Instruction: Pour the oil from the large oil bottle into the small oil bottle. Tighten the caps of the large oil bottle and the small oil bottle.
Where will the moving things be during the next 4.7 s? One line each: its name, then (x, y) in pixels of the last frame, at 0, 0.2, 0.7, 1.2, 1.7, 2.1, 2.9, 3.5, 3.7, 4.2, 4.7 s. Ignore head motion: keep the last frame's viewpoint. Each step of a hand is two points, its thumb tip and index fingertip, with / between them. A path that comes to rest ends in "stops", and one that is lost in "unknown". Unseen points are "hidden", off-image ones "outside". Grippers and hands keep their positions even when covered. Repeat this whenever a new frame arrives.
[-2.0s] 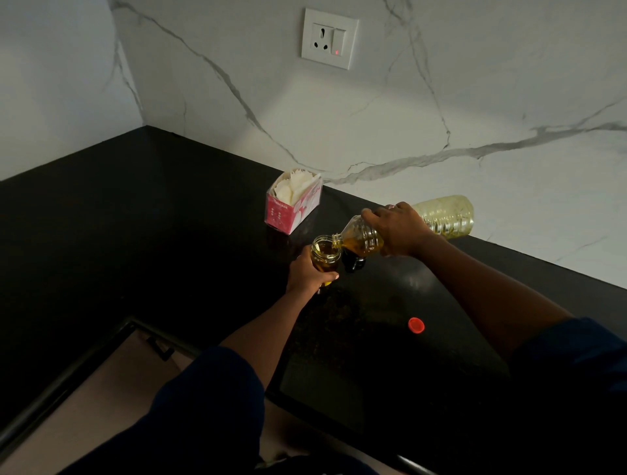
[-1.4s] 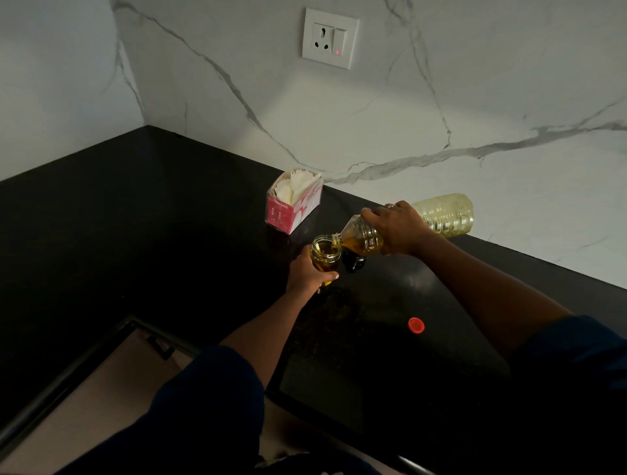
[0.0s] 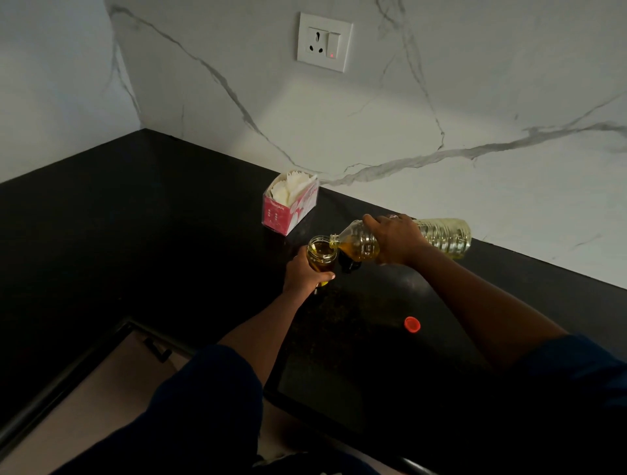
large ribbed plastic oil bottle: (405, 240) (405, 241) (408, 249) (396, 243) (387, 241) stops
red bottle cap: (412, 324) (412, 324) (412, 324) (412, 324) (412, 324) (412, 324) (413, 322) (456, 203) (435, 183) (409, 186) (411, 184)
left hand: (335, 276)/(312, 250) (334, 276)/(312, 250) (334, 276)/(311, 250) (334, 276)/(310, 250) (334, 275)/(308, 249) (335, 273)/(306, 248) (345, 287)/(303, 257) (406, 236)/(366, 198) (422, 232)/(372, 191) (421, 228)/(386, 192) (417, 229)/(384, 191)
right hand: (376, 262)/(364, 213) (374, 263)/(364, 214) (378, 269)/(371, 219) (371, 244)/(390, 206) (372, 229)/(410, 212) (371, 242)/(406, 222) (408, 329)/(402, 308) (451, 200)/(460, 199) (429, 184)/(435, 175) (412, 186)/(395, 175) (418, 183)/(398, 179)

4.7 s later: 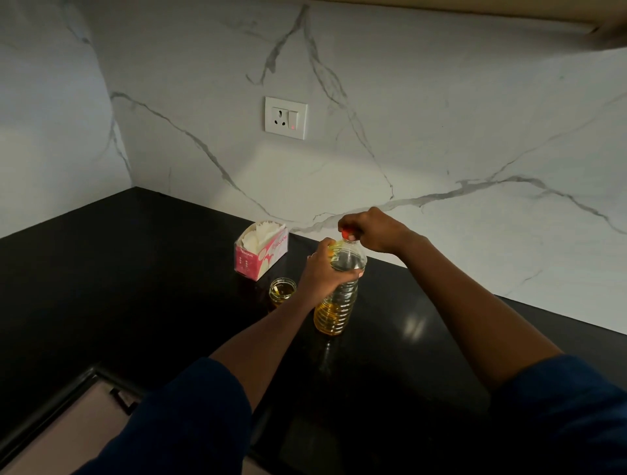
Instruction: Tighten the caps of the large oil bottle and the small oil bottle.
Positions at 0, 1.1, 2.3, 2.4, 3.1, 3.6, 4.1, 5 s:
large ribbed plastic oil bottle: (340, 285) (341, 286) (362, 278) (366, 275) (380, 262) stops
red bottle cap: (349, 233) (351, 236) (377, 229) (380, 225) (396, 217) stops
black spout cap: (314, 300) (314, 300) (314, 300) (314, 300) (314, 300) (314, 300) (319, 294) (283, 280)
left hand: (360, 272)/(333, 239) (359, 274)/(335, 239) (382, 264)/(356, 234) (386, 261)/(360, 232) (401, 252)/(376, 224) (342, 264)/(328, 242) (293, 289)/(281, 266) (296, 311)/(285, 287)
right hand: (356, 231)/(341, 229) (344, 234)/(355, 229) (365, 225)/(388, 223) (373, 224)/(384, 216) (388, 227)/(398, 211) (357, 236)/(363, 224) (308, 296)/(315, 267) (279, 289)/(272, 271)

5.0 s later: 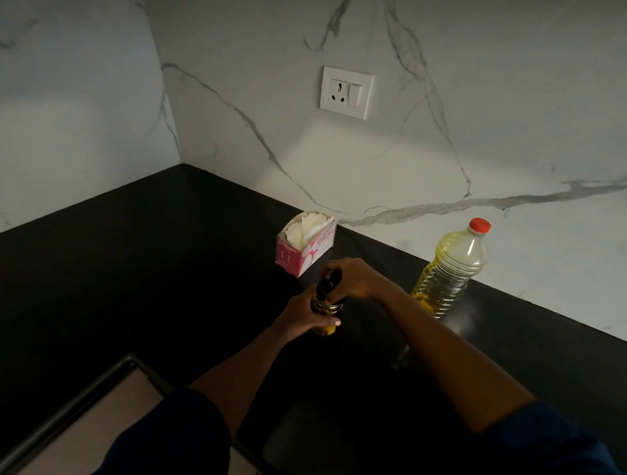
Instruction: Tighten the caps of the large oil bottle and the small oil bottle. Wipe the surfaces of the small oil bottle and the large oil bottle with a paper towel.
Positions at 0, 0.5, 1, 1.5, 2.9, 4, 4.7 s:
small glass oil bottle: (326, 312) (325, 314) (325, 314) (325, 313) (313, 309) (303, 301) (303, 302)
black spout cap: (329, 286) (324, 292) (325, 302) (328, 292) (316, 289) (309, 286) (309, 285)
white paper towel: hidden hidden hidden hidden hidden (308, 224) (318, 213)
left hand: (341, 323)/(329, 291) (337, 321)/(326, 291) (337, 322)/(325, 297) (337, 325)/(327, 292) (326, 319)/(311, 287) (315, 317)/(305, 283) (317, 317)/(303, 281)
right hand: (325, 298)/(317, 274) (327, 308)/(310, 288) (299, 287)/(326, 294) (324, 310)/(323, 287) (309, 311)/(314, 276) (308, 209)/(304, 212) (344, 199)/(334, 201)

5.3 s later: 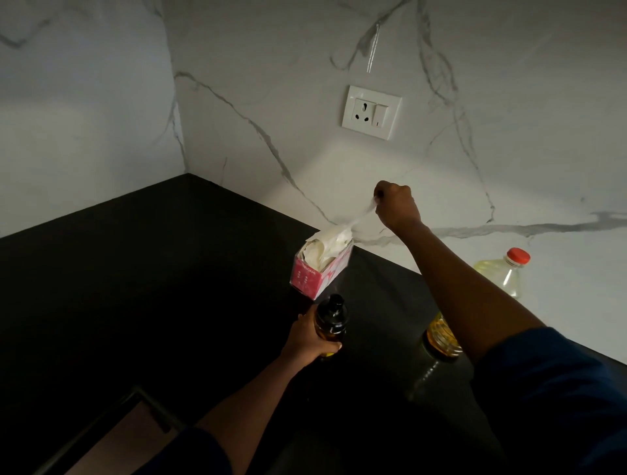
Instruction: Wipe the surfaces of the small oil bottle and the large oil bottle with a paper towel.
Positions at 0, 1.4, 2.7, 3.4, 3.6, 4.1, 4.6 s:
small glass oil bottle: (329, 332) (339, 346) (338, 344) (340, 345) (339, 345) (348, 348) (352, 349)
black spout cap: (332, 310) (343, 324) (339, 322) (341, 321) (341, 320) (350, 326) (353, 322)
white paper towel: (359, 217) (381, 284) (351, 327) (352, 317) (350, 337) (356, 307) (363, 324)
left hand: (340, 349)/(325, 306) (351, 364)/(334, 323) (352, 351)/(327, 318) (354, 358)/(329, 319) (353, 355)/(325, 318) (364, 352)/(346, 328) (364, 349)/(344, 321)
right hand: (388, 198)/(378, 198) (389, 303)/(384, 292) (361, 332)/(357, 315) (360, 323)/(353, 316) (359, 335)/(358, 326) (367, 321)/(359, 316) (377, 329)/(373, 319)

